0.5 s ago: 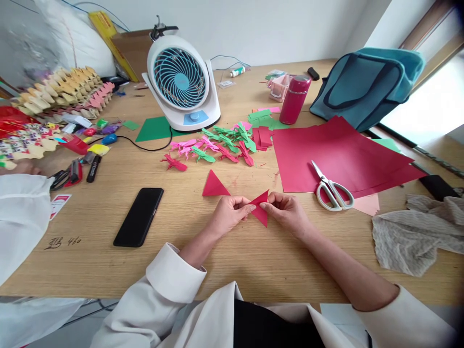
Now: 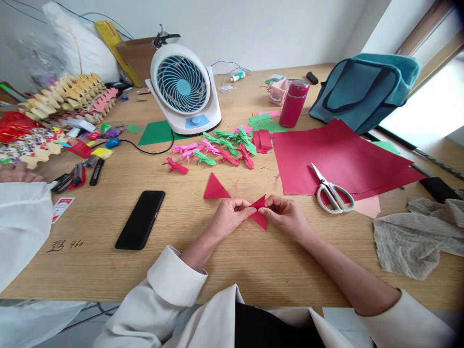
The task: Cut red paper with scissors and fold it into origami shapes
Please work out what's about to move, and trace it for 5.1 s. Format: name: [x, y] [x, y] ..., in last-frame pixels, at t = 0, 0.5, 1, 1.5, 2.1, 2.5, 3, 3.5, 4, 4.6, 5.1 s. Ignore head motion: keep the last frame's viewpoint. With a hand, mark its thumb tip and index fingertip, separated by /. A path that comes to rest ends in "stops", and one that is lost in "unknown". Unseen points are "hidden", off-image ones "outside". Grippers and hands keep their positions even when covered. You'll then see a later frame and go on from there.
folded red paper triangle: [259, 211] [260, 212] [261, 218] [260, 218] [259, 222] [260, 223] [259, 214] [257, 213] [253, 220] [260, 209] [264, 211]
right hand: [259, 210]/[263, 212] [258, 212]/[263, 214] [260, 208]/[266, 212] [260, 210]/[264, 212] [259, 210]/[264, 213] [260, 208]/[264, 212] [262, 206]/[262, 211] [255, 216]/[269, 224] [253, 223]/[268, 229] [258, 212]/[265, 220] [261, 206]/[267, 212]

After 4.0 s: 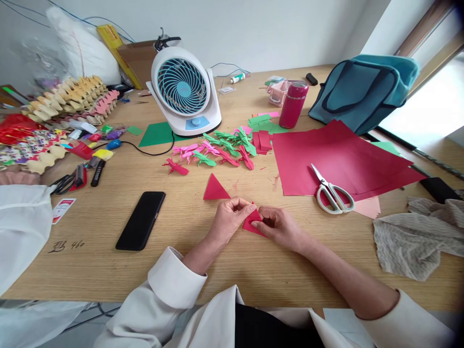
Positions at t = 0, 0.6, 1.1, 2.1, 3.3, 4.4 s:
folded red paper triangle: [253, 220] [260, 210] [264, 212] [257, 196] [252, 195] [257, 205]
left hand: [257, 205]/[250, 212] [255, 205]/[252, 212] [256, 207]/[253, 214] [247, 198]/[243, 207] [249, 198]/[240, 208] [254, 206]/[253, 210]
right hand: [252, 224]/[267, 230] [257, 213]/[265, 221] [260, 207]/[267, 213] [259, 209]/[265, 220] [264, 209]/[276, 217] [264, 205]/[266, 207]

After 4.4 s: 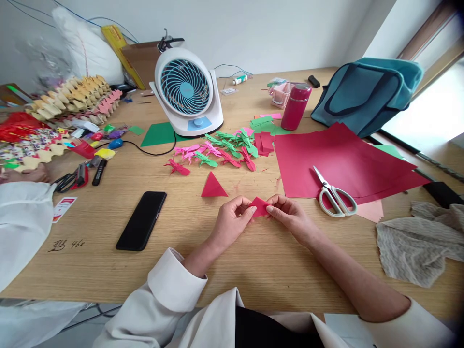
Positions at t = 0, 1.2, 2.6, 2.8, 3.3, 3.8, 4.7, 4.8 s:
folded red paper triangle: [259, 207] [264, 209] [267, 205] [267, 205] [263, 212] [261, 220] [259, 234] [258, 237]
left hand: [256, 207]/[255, 212] [254, 204]/[254, 210] [250, 201]/[248, 211] [250, 201]/[250, 208] [254, 208]/[257, 210] [250, 213]/[256, 211] [249, 219]/[258, 224] [249, 220]/[258, 226]
right hand: [266, 207]/[268, 209] [270, 204]/[272, 207] [275, 197]/[276, 203] [275, 197]/[275, 203] [266, 205]/[269, 208] [263, 215]/[258, 213] [266, 226]/[264, 227] [266, 230]/[261, 231]

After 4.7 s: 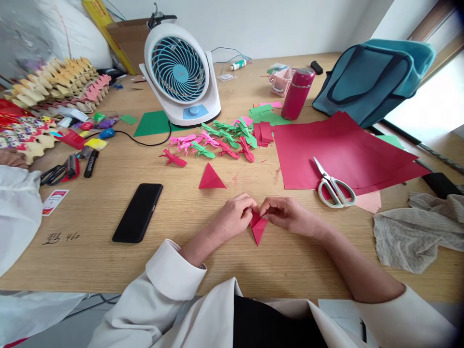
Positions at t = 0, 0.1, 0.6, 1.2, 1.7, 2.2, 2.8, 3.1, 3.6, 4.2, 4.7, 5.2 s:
folded red paper triangle: [257, 225] [256, 228] [260, 232] [262, 231] [262, 230] [263, 229] [265, 232] [272, 235] [273, 234] [270, 234] stops
left hand: [247, 210]/[257, 215] [248, 211]/[257, 217] [261, 231]/[258, 224] [267, 245]/[257, 224] [268, 245]/[260, 220] [267, 246]/[260, 221] [270, 245]/[262, 224] [263, 230]/[264, 229] [264, 229]/[266, 228] [261, 226]/[260, 227] [255, 223]/[255, 225] [254, 222]/[252, 225]
right hand: [265, 217]/[262, 219] [265, 221]/[259, 222] [266, 221]/[263, 227] [271, 224]/[267, 228] [276, 228]/[272, 232] [280, 228]/[273, 233] [280, 233]/[281, 235] [287, 230]/[281, 233] [285, 233]/[285, 235] [274, 230]/[281, 231] [270, 228]/[282, 231] [273, 225]/[283, 231]

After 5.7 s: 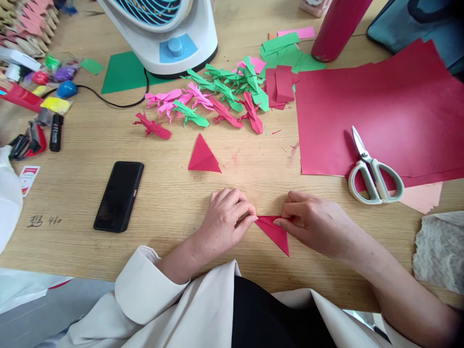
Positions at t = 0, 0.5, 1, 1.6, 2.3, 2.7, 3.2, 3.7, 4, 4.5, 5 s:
left hand: [256, 215]/[252, 218] [257, 243]/[273, 233] [253, 250]/[268, 233] [248, 246]/[266, 233] [248, 244]/[260, 226] [249, 244]/[260, 227] [253, 243]/[260, 222] [253, 243]/[259, 222] [254, 242]/[260, 221] [259, 244]/[266, 223] [267, 257]/[281, 224]
right hand: [280, 218]/[293, 228] [279, 216]/[294, 226] [279, 216]/[293, 228] [280, 217]/[292, 226] [278, 216]/[292, 224] [278, 215]/[293, 223] [278, 216]/[294, 224] [278, 215]/[294, 224] [280, 215]/[296, 224] [286, 212]/[298, 222] [289, 211]/[299, 220]

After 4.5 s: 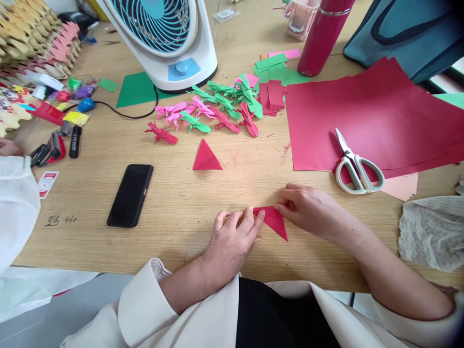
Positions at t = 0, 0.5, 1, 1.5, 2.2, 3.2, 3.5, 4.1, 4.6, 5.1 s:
folded red paper triangle: [273, 219] [273, 218] [275, 222] [278, 193] [273, 188] [271, 188] [271, 189] [270, 188] [279, 183] [288, 182]
left hand: [258, 234]/[264, 215] [266, 247]/[278, 216] [264, 230]/[272, 203] [277, 190]/[271, 194] [276, 191]/[269, 193] [275, 193]/[266, 196] [276, 190]/[269, 191] [275, 188]/[267, 191] [275, 190]/[267, 194] [278, 194]/[270, 197]
right hand: [281, 204]/[292, 212] [283, 202]/[293, 210] [285, 204]/[292, 211] [283, 194]/[282, 180] [276, 190]/[280, 191] [276, 190]/[278, 194] [275, 192]/[280, 194] [275, 191]/[280, 195] [278, 187]/[280, 187] [274, 189]/[276, 192]

